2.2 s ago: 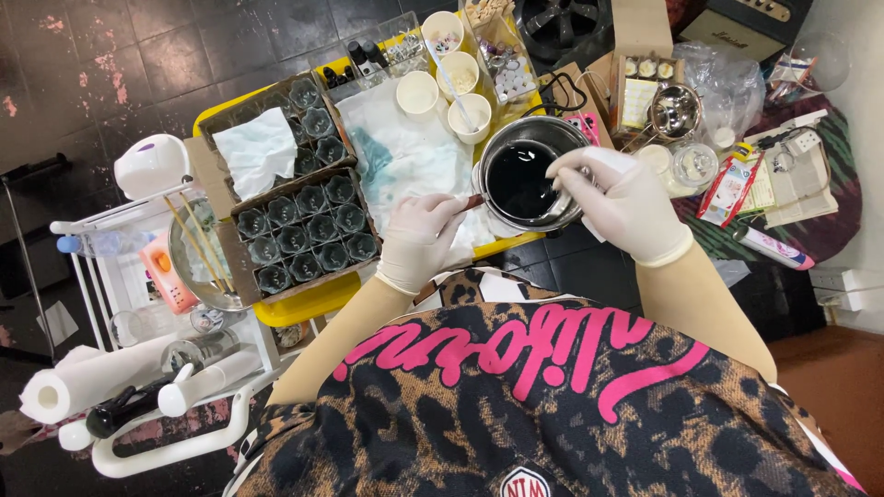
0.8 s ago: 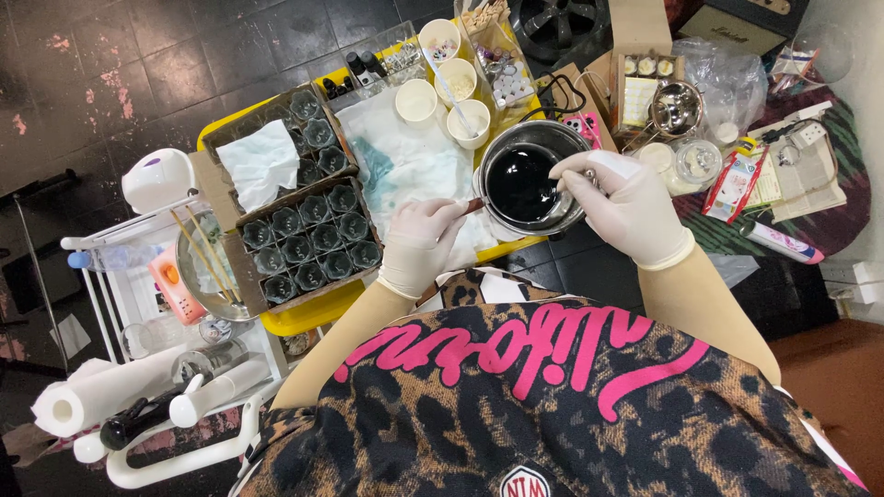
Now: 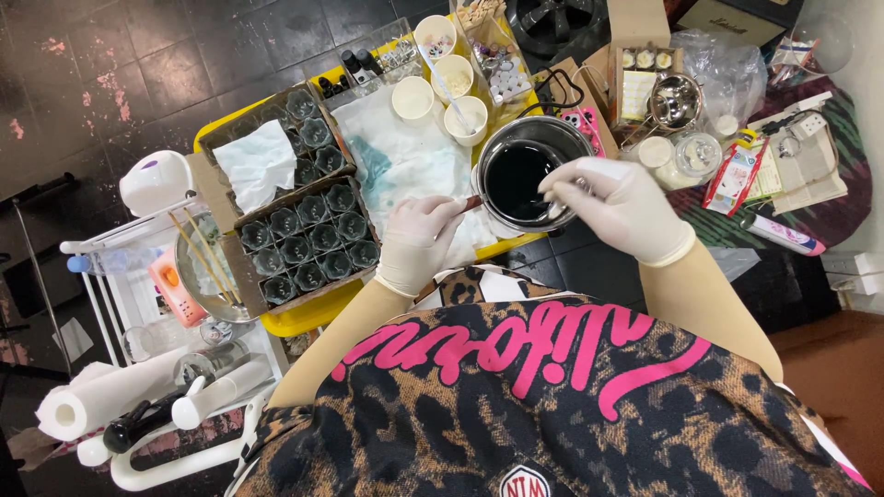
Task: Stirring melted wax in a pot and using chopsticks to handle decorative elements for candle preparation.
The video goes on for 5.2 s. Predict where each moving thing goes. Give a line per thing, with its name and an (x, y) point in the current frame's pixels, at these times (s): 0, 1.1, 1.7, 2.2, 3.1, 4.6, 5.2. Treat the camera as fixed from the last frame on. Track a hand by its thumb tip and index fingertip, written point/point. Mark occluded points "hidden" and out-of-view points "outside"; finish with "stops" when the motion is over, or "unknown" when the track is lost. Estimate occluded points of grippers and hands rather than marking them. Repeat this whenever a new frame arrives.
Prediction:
long thin metal stirring spoon: (566, 191) (561, 167) (554, 170) (543, 190) (562, 168) (579, 174) (563, 171)
right hand: (559, 188)/(548, 187) (559, 170)/(552, 166) (548, 176)/(539, 172) (539, 193)/(525, 191) (557, 176)/(545, 170) (575, 175)/(564, 169) (557, 175)/(547, 171)

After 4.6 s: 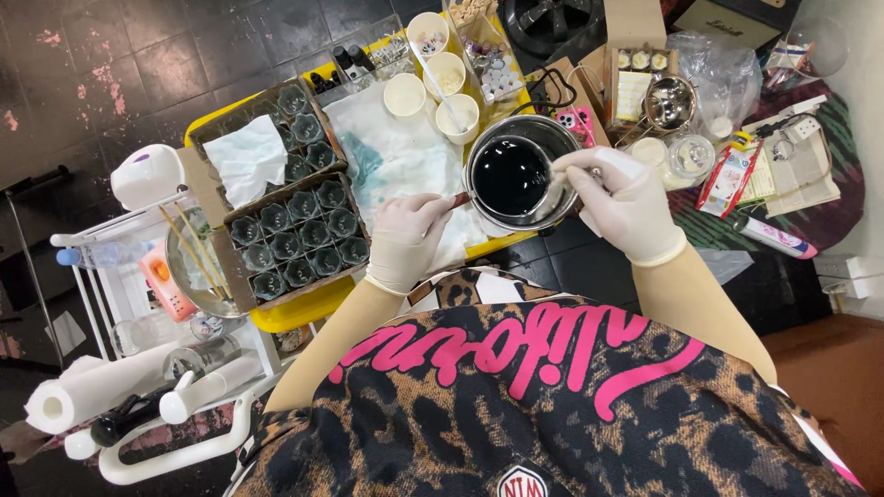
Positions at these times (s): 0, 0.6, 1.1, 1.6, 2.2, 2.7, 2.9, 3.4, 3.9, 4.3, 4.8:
long thin metal stirring spoon: (573, 174) (557, 170) (529, 196) (573, 183) (561, 172) (532, 194) (560, 166) (532, 196) (557, 198) (568, 168) (569, 171)
right hand: (569, 174)/(558, 169) (552, 175)/(541, 171) (520, 200)/(510, 195) (568, 184)/(558, 178) (559, 175)/(547, 171) (528, 199)/(518, 193) (559, 172)/(547, 168) (527, 200)/(518, 195) (556, 197)/(543, 193) (573, 170)/(560, 165) (612, 159)/(595, 159)

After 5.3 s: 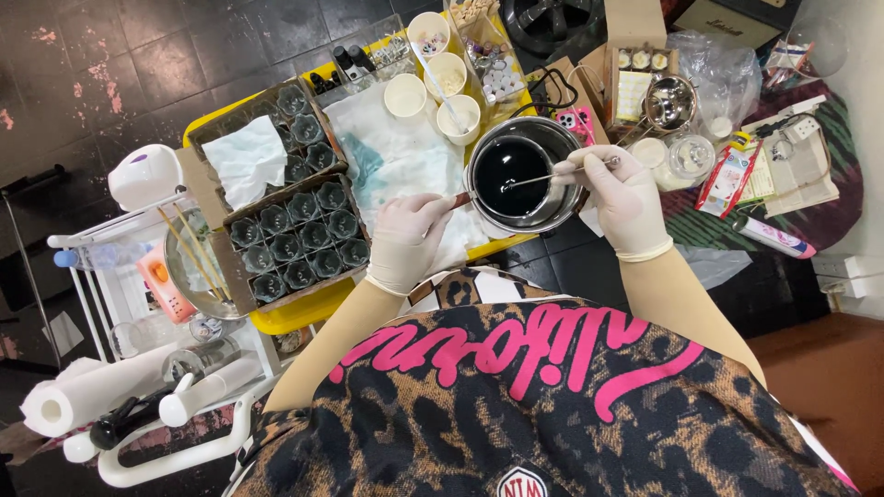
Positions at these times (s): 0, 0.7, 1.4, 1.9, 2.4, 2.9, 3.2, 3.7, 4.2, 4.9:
long thin metal stirring spoon: (561, 174) (564, 176) (573, 183) (566, 179) (570, 171) (572, 168) (571, 189) (531, 176) (531, 210) (522, 205)
left hand: (448, 215)/(453, 203) (448, 215)/(452, 203) (448, 216)/(452, 202) (449, 216)/(454, 204) (450, 216)/(455, 204) (446, 215)/(451, 204) (440, 212)/(444, 203) stops
right hand: (594, 157)/(577, 157) (622, 147)/(602, 146) (605, 163)/(587, 159) (618, 156)/(601, 152) (627, 150)/(610, 144) (621, 175)/(600, 168) (591, 190)/(574, 184) (547, 182)/(530, 177) (531, 207)/(514, 204) (521, 205)/(504, 198)

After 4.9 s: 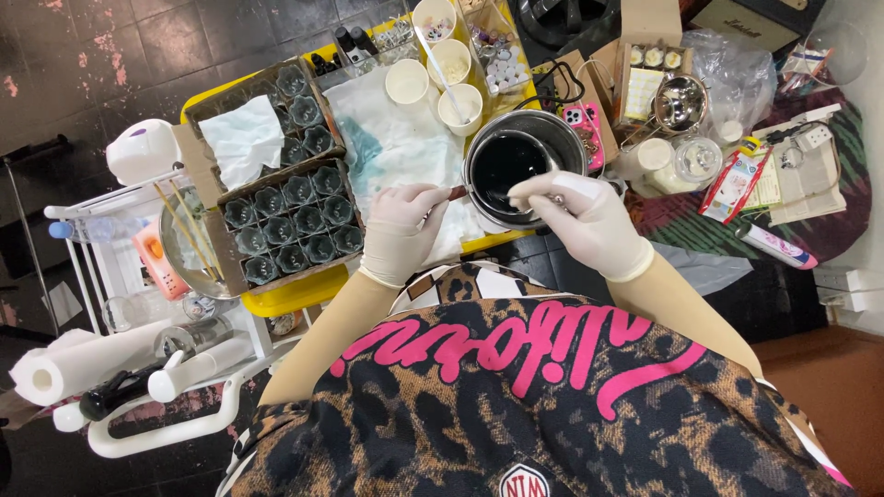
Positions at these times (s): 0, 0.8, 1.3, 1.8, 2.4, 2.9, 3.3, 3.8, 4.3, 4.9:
long thin metal stirring spoon: (536, 200) (532, 185) (548, 194) (580, 158) (577, 172) (582, 162) (578, 163) (532, 193) (549, 184) (557, 170)
right hand: (534, 200)/(518, 192) (530, 189)/(516, 182) (550, 194)/(536, 186) (603, 154)/(585, 140) (614, 150)/(594, 121) (602, 156)/(595, 123) (591, 159)/(584, 158) (524, 197)/(517, 191) (546, 184)/(536, 174) (550, 173)/(539, 160)

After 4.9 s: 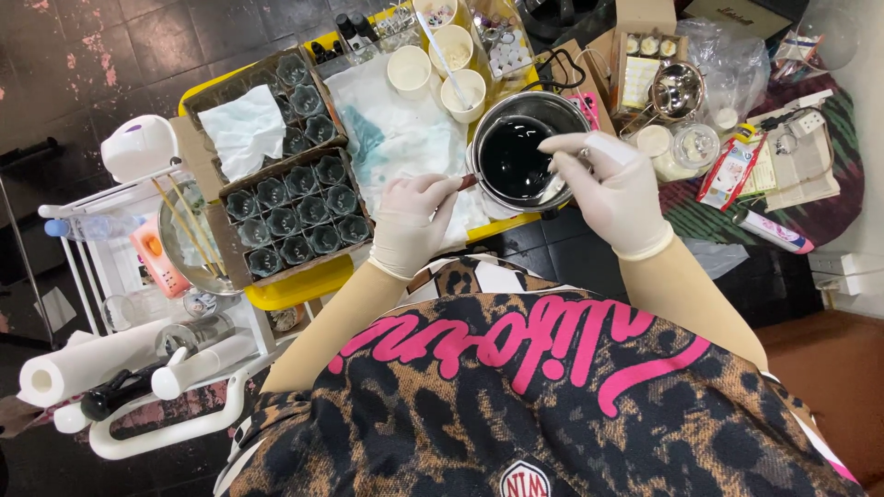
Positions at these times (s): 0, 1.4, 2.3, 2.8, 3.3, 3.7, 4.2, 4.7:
long thin metal stirring spoon: (564, 157) (661, 127) (663, 132) (696, 122) (720, 115) (720, 115) (521, 207) (449, 169)
left hand: (452, 198)/(460, 184) (469, 198)/(473, 187) (471, 201)/(473, 192) (473, 204)/(475, 192) (480, 210)/(486, 191) (509, 210)/(512, 172) (479, 226)/(469, 179) (411, 260)/(395, 229)
right hand: (557, 160)/(546, 148) (701, 101)/(699, 89) (712, 105)/(709, 86) (745, 98)/(748, 84) (790, 95)/(797, 77) (807, 117)/(807, 104) (536, 242)/(517, 230) (469, 228)/(448, 206)

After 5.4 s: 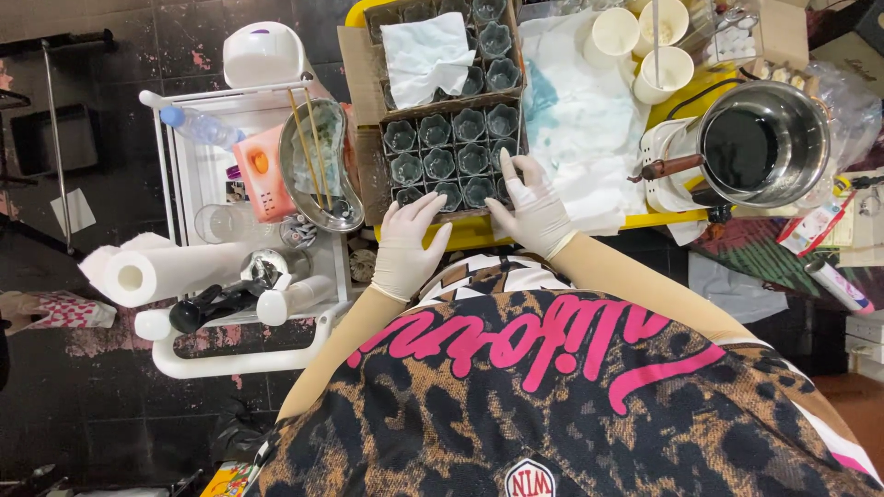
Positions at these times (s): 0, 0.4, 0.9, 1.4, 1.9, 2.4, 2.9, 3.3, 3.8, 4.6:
pair of wooden chopsticks: (308, 145) (308, 145) (311, 137) (323, 144) (336, 155) (347, 146) (350, 171) (347, 179) (404, 162) (708, 81)
kidney-shaped steel tray: (319, 163) (319, 163) (319, 163) (319, 163) (319, 163) (319, 163) (319, 163) (319, 163) (306, 161) outside
left hand: (448, 228)/(443, 197) (448, 227)/(445, 197) (342, 167)/(325, 152) (344, 175)/(315, 178) (355, 187)/(340, 189) (367, 160)/(373, 160) (418, 193)/(435, 179) (370, 213)/(368, 211) (358, 208)/(362, 205) (332, 188)/(324, 182)
right hand: (491, 205)/(504, 150) (483, 209)/(490, 160) (530, 208)/(535, 166) (558, 209)/(563, 179) (551, 205)/(551, 174) (502, 190)/(488, 169) (436, 210)/(402, 210) (454, 213)/(447, 198) (481, 215)/(474, 203) (697, 237)/(673, 202)

